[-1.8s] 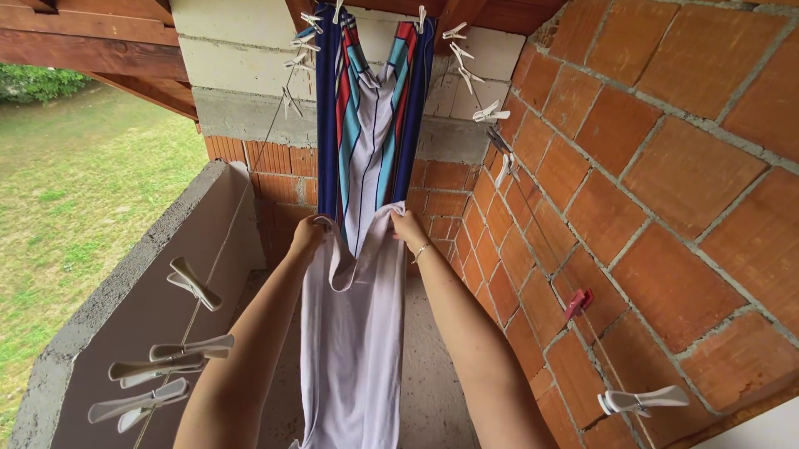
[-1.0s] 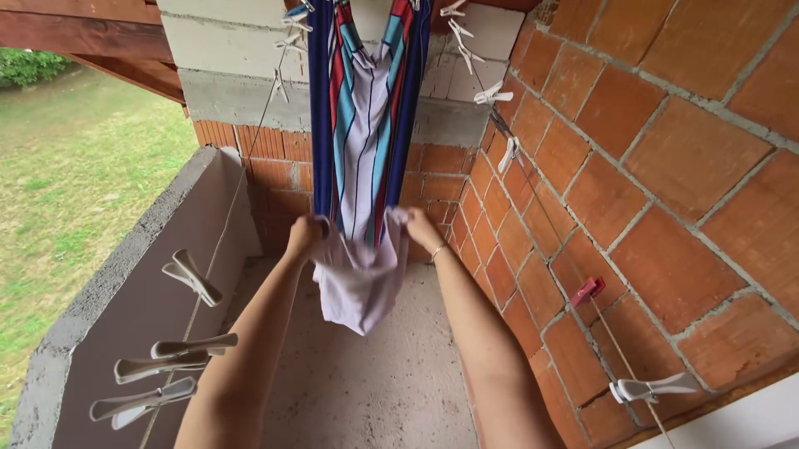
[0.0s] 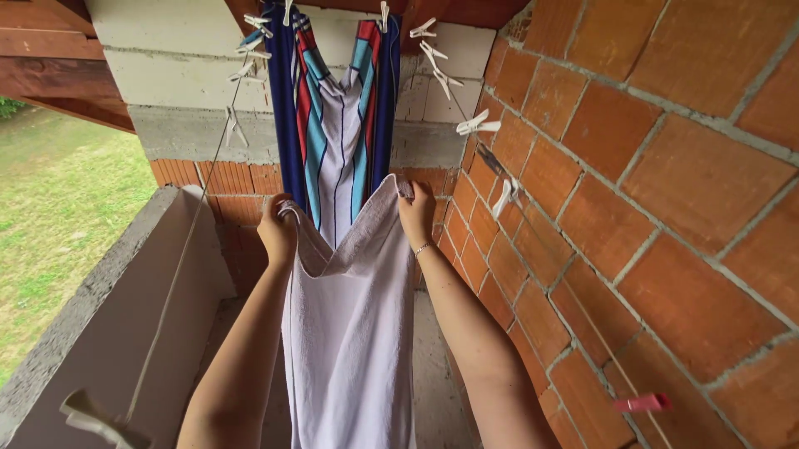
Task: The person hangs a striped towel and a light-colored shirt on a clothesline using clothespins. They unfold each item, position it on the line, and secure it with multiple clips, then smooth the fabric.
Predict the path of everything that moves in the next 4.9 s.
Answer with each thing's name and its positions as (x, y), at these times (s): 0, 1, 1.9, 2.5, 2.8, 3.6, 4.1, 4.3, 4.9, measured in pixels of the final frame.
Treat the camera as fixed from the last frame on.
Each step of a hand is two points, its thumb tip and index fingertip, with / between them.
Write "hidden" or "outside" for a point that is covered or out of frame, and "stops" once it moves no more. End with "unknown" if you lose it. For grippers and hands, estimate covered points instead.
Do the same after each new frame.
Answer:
light lavender sleeveless shirt: (350, 331) (387, 237) (403, 138) (421, 137) (427, 142) (432, 142) (418, 139) (417, 137) (407, 129)
white plastic clothespin: (423, 29) (423, 29) (423, 29) (423, 29) (423, 29) (430, 22) (408, 14) (412, 18) (420, 13)
left hand: (286, 216)/(288, 198) (355, 126)/(360, 122) (419, 20)/(422, 16) (440, 39)/(453, 28) (438, 40)/(445, 32) (445, 40)/(449, 45) (439, 34)/(439, 40) (439, 33)/(439, 40) (427, 31)/(434, 16)
right hand: (402, 191)/(403, 189) (445, 125)/(443, 134) (448, 21)/(453, 17) (465, 35)/(478, 53) (469, 47)/(473, 62) (461, 22)/(470, 27) (430, 17)/(437, 21) (429, 23)/(435, 27) (428, 26)/(440, 30)

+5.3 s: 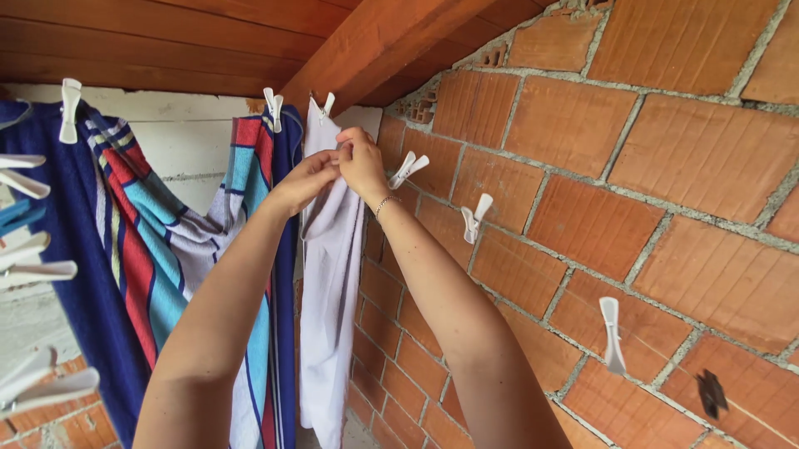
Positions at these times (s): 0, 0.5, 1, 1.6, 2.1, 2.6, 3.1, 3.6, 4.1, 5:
light lavender sleeveless shirt: (331, 281) (340, 318) (340, 328) (350, 307) (373, 288) (372, 286) (369, 293) (359, 288) (362, 298) (341, 312)
white plastic clothespin: (407, 170) (398, 164) (398, 170) (413, 153) (456, 141) (422, 157) (414, 173) (409, 186) (414, 191) (413, 193)
left hand: (343, 170)/(351, 158) (373, 203)/(369, 192) (397, 244)/(398, 234) (413, 209)/(408, 203) (431, 154)/(425, 149) (424, 151)/(422, 151) (419, 170)/(423, 168) (403, 172)/(412, 165) (353, 224)/(339, 222) (296, 185)/(284, 169)
right hand: (346, 147)/(340, 140) (392, 158)/(409, 143) (382, 163)/(402, 163) (416, 138)/(427, 140) (463, 125)/(471, 122) (411, 155)/(419, 155) (404, 175)/(415, 171) (400, 199)/(414, 176) (402, 196)/(418, 161) (306, 167)/(316, 160)

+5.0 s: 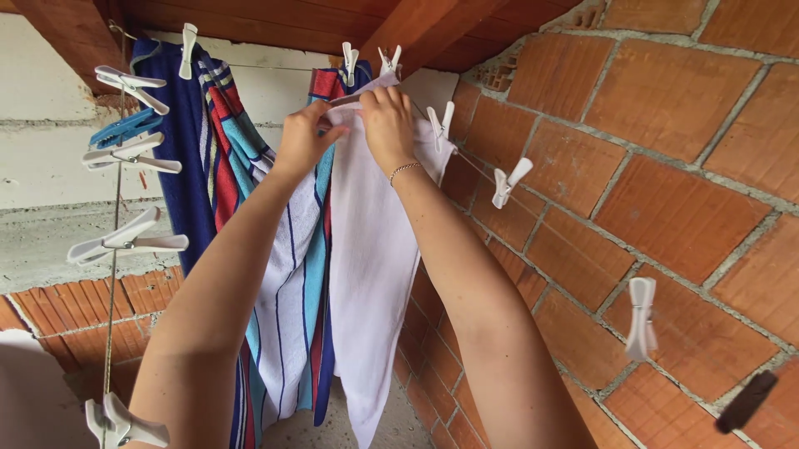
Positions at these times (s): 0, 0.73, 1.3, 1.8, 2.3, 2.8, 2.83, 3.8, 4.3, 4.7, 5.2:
light lavender sleeveless shirt: (372, 256) (367, 243) (377, 249) (388, 236) (382, 269) (368, 260) (364, 262) (391, 249) (388, 265) (357, 272) (394, 266)
left hand: (346, 130)/(336, 113) (354, 140)/(346, 141) (347, 231)/(340, 237) (340, 237)/(337, 242) (351, 274)/(345, 278) (325, 320)/(320, 322) (324, 322)/(317, 324) (295, 392)/(294, 386) (281, 410)/(280, 407) (307, 401)/(300, 389) (265, 435)/(256, 433)
right hand: (357, 114)/(365, 107) (358, 101)/(347, 99) (404, 134)/(395, 129) (345, 239)/(327, 223) (364, 223)/(360, 224) (380, 244)/(372, 235) (373, 250)/(364, 242) (377, 280)/(368, 272) (366, 334)/(365, 316) (311, 402)/(302, 372) (353, 350)/(347, 336)

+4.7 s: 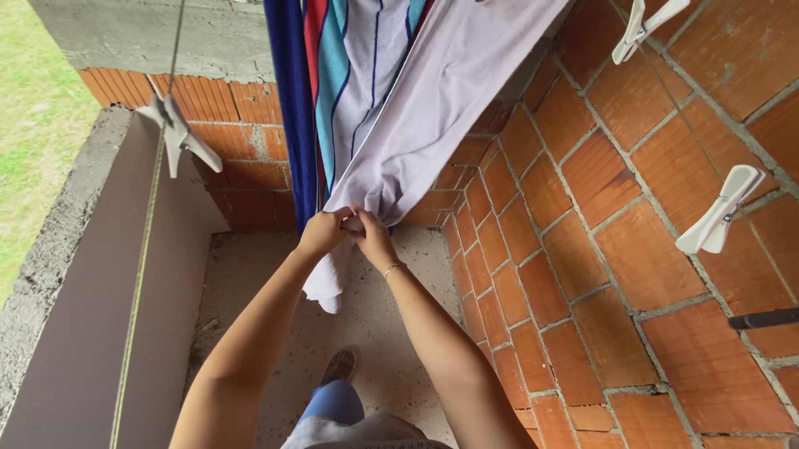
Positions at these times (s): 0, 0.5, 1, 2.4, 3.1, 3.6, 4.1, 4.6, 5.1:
light lavender sleeveless shirt: (424, 125) (467, 129) (431, 109) (418, 135) (444, 165) (403, 151) (427, 145) (403, 163) (409, 112)
left hand: (350, 232)/(346, 221) (311, 246)/(305, 243) (334, 217)/(331, 202) (306, 203)/(310, 221) (254, 291)/(269, 264) (150, 355)/(163, 334) (194, 324)/(197, 305) (293, 327)/(295, 304) (329, 326)/(335, 302)
right hand: (352, 234)/(349, 206) (401, 203)/(399, 188) (327, 230)/(337, 218) (391, 266)/(396, 248) (348, 264)/(337, 249) (301, 234)/(301, 234) (325, 243)/(325, 242) (375, 273)/(365, 265) (395, 298)/(389, 282)

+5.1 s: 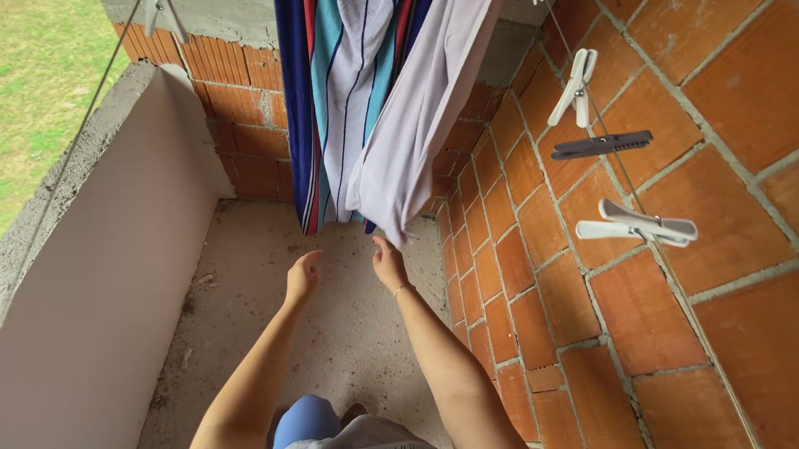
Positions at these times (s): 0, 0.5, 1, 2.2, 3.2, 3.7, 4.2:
left hand: (314, 269)/(321, 249) (339, 281)/(342, 251) (346, 361)/(353, 324) outside outside outside outside
right hand: (377, 250)/(373, 235) (373, 265)/(383, 237) (374, 352)/(390, 319) outside outside outside outside

